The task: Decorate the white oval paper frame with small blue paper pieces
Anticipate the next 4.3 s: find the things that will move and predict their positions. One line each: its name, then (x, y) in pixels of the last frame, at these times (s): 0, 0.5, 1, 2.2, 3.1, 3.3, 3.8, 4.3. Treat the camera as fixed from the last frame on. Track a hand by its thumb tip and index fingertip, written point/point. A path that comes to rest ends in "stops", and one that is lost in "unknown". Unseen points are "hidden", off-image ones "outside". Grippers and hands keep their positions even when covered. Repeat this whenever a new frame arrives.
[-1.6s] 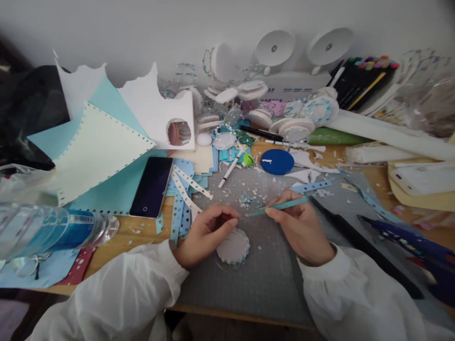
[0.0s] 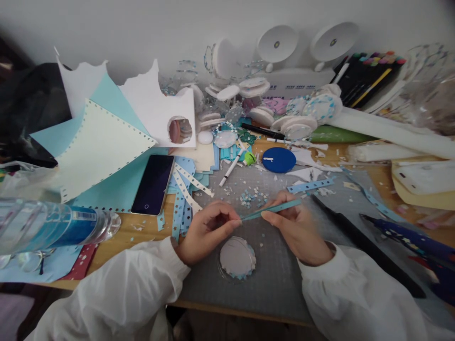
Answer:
teal tweezers: (272, 209) (281, 220) (284, 225) (274, 216) (274, 217) (274, 217) (272, 217) (274, 207)
small blue paper piece: hidden hidden hidden (243, 227) (244, 229) (244, 230) (242, 228) (243, 216)
left hand: (240, 222)/(237, 225) (218, 204)/(226, 213) (222, 207)/(228, 217) (243, 230)/(241, 230) (244, 234)/(241, 234) (244, 234)/(242, 234) (243, 232)/(240, 233) (239, 227)/(234, 231)
right hand: (263, 214)/(276, 213) (266, 226)/(273, 227) (265, 227)/(271, 231) (263, 219)/(276, 219) (265, 220)/(276, 220) (264, 221)/(276, 219) (263, 219)/(276, 219) (267, 208)/(277, 210)

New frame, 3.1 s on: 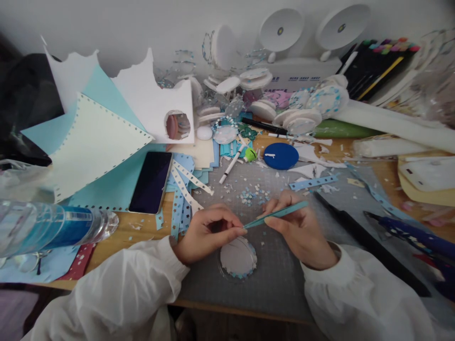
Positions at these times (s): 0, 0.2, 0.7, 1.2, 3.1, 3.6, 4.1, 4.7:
teal tweezers: (277, 215) (276, 215) (274, 215) (276, 205) (213, 251) (215, 253) (218, 256) (220, 256)
blue hot glue gun: (419, 243) (419, 243) (419, 243) (419, 243) hidden hidden (387, 188) (302, 206)
small blue paper piece: (245, 227) (244, 228) (243, 226) (244, 214) (231, 213) (232, 213) (234, 215) (237, 217)
left hand: (244, 232)/(241, 232) (244, 232)/(242, 232) (244, 230)/(241, 231) (239, 225)/(234, 229) (228, 230)/(216, 234) (230, 231)/(218, 237) (233, 233)/(216, 237) (236, 235)/(219, 237)
right hand: (267, 218)/(278, 218) (266, 219)/(278, 217) (265, 217)/(278, 216) (269, 205)/(280, 207) unknown

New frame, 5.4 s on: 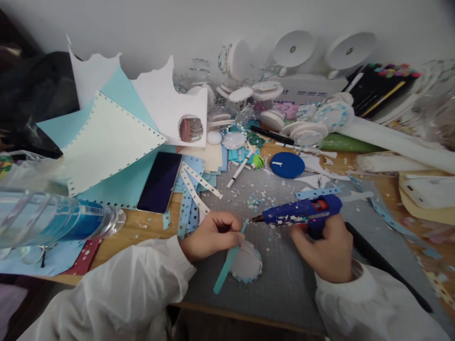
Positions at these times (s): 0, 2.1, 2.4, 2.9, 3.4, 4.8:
white oval paper frame with blue trim: (245, 262) (245, 262) (245, 262) (244, 260) (254, 242) (261, 243)
teal tweezers: (230, 260) (238, 258) (243, 256) (320, 228) (328, 213) (312, 223)
blue hot glue gun: (304, 212) (438, 267) stops
small blue paper piece: (247, 222) (243, 214) (241, 210) (259, 215) (280, 220) (269, 228)
left hand: (246, 238)/(230, 241) (244, 228)/(230, 238) (243, 223)/(230, 235) (259, 287)/(256, 250) (248, 260)/(260, 230) (252, 261)/(265, 230)
right hand: (294, 221)/(303, 211) (327, 279)/(308, 274) (251, 247)/(236, 243) (285, 218)/(288, 219) (306, 212)/(309, 214) (289, 223)/(293, 223)

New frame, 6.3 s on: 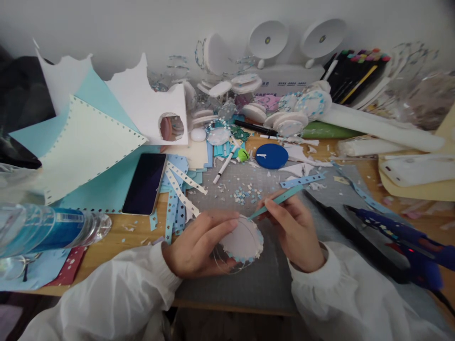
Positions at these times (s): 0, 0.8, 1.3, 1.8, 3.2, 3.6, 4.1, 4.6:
white oval paper frame with blue trim: (242, 241) (245, 246) (241, 248) (241, 268) stops
teal tweezers: (277, 201) (280, 203) (302, 183) (279, 198) (271, 204) (265, 209) stops
small blue paper piece: hidden hidden hidden hidden (237, 212) (232, 218) stops
left hand: (235, 260)/(239, 221) (234, 272)/(239, 234) (234, 270)/(246, 234) (241, 320)/(258, 245) (232, 224)/(234, 218) (236, 225)/(233, 224) (232, 224)/(233, 224) (232, 223)/(232, 225)
right hand: (267, 201)/(266, 204) (272, 201)/(273, 206) (288, 179)/(290, 183) (260, 198)/(264, 201) (262, 203)/(266, 205) (257, 209)/(260, 209) (259, 212)/(263, 211) (257, 211)/(263, 213)

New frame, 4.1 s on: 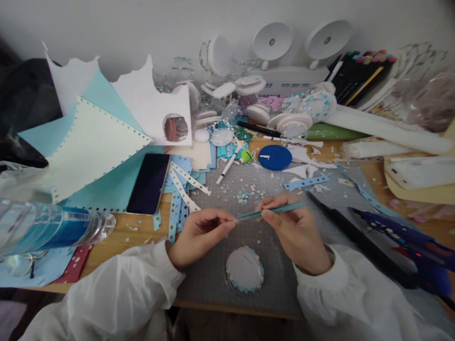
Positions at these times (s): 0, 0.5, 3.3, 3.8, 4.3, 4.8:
teal tweezers: (270, 211) (271, 212) (203, 250) (204, 254) stops
blue hot glue gun: (411, 241) (411, 241) hidden (294, 207) (290, 210) (289, 210)
left hand: (236, 225)/(237, 225) (236, 224)/(236, 225) (224, 226)/(217, 243) (228, 234)/(216, 251) stops

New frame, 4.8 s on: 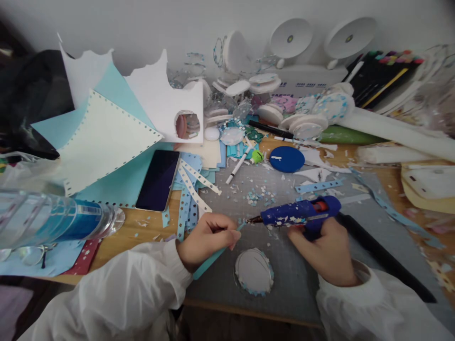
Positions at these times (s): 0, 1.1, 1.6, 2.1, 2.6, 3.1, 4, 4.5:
white oval paper frame with blue trim: (254, 272) (254, 272) (254, 272) (254, 272) (254, 272) (256, 261) (259, 229) (253, 235)
teal tweezers: (216, 254) (220, 253) (221, 254) (230, 252) (265, 252) (325, 209) (288, 208) (299, 206)
blue hot glue gun: (301, 213) hidden hidden (447, 254) stops
small blue paper piece: (244, 221) (243, 219) (242, 218) (239, 211) (256, 213) (276, 216) (277, 223) (277, 225)
left hand: (242, 235)/(228, 251) (242, 232)/(233, 250) (241, 230)/(236, 248) (239, 222)/(242, 240) (238, 214)/(236, 237) (253, 289)/(262, 244) (243, 228)/(258, 209) (254, 269)/(256, 210)

